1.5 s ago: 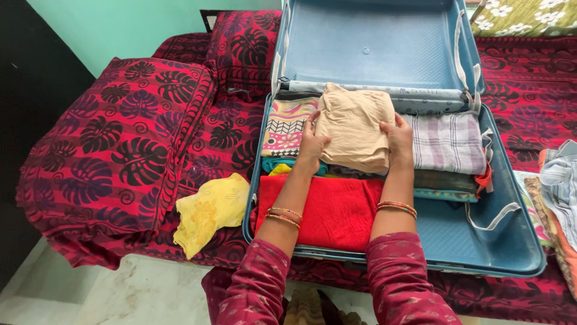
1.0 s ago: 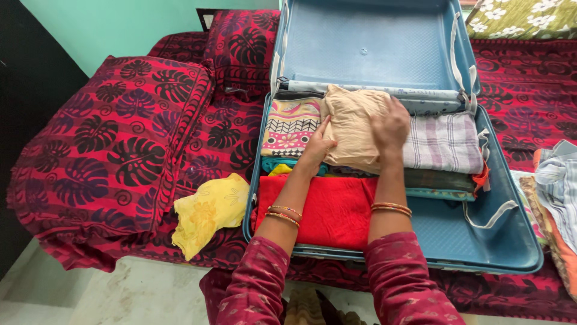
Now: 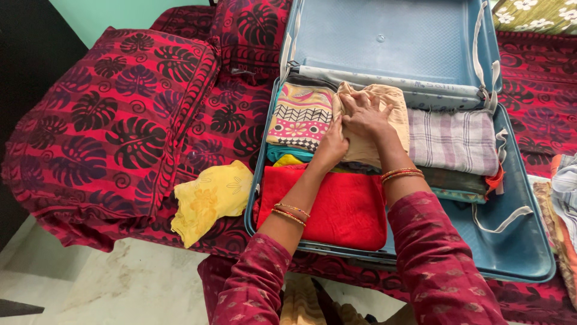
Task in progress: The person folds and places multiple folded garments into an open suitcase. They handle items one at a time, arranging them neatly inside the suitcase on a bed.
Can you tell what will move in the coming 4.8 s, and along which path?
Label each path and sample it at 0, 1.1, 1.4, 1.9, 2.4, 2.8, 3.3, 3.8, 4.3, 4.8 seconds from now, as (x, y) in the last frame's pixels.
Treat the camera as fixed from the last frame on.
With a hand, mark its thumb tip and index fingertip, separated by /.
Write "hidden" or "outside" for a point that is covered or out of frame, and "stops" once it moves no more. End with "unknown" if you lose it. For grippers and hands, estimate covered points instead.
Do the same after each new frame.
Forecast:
left hand: (346, 137)/(340, 112) (351, 140)/(339, 117) (351, 142)/(340, 121) (348, 145)/(341, 123) (343, 156)/(341, 134) (270, 149)/(272, 136) (249, 199)/(241, 171) (246, 202)/(237, 171) (242, 198)/(230, 173) (229, 197)/(213, 176)
right hand: (342, 117)/(343, 95) (340, 119)/(348, 88) (344, 124)/(345, 99) (349, 137)/(346, 117) (351, 137)/(348, 117) (348, 135)/(347, 121) (343, 135)/(339, 127) (326, 141)/(321, 132) (228, 173)/(228, 146) (215, 175)/(237, 150)

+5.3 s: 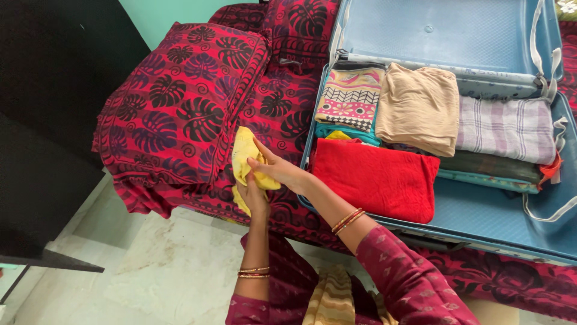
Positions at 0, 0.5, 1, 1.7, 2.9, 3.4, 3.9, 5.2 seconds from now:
folded yellow garment: (251, 168) (271, 160) (356, 147) (487, 128) (498, 111) (497, 113) (492, 115) (491, 114)
left hand: (249, 170)/(240, 159) (246, 172)/(240, 142) (333, 159)/(315, 122) (453, 129)/(433, 98) (481, 125)/(469, 84) (486, 130)/(472, 94) (484, 137)/(468, 100) (459, 119)/(453, 95)
right hand: (250, 161)/(257, 140) (273, 170)/(268, 147) (377, 135)/(359, 128) (481, 141)/(472, 117) (506, 108)/(507, 99) (500, 111)/(518, 93) (496, 109)/(509, 92) (459, 122)/(460, 106)

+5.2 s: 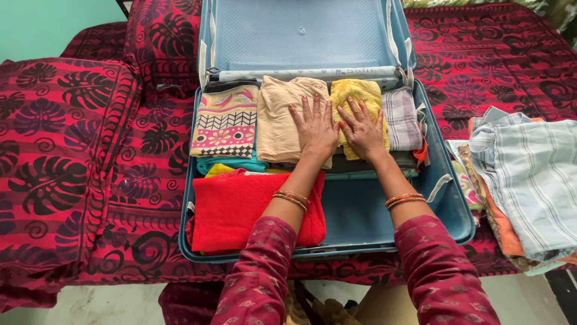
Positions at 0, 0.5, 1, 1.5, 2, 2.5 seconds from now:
left hand: (339, 123)/(329, 100) (340, 126)/(330, 104) (353, 133)/(349, 118) (353, 141)/(350, 117) (379, 144)/(378, 126) (429, 231)/(429, 207)
right hand: (341, 125)/(339, 108) (342, 128)/(342, 110) (363, 136)/(362, 118) (408, 205)/(412, 188) (424, 201)/(424, 196) (425, 206)/(425, 195)

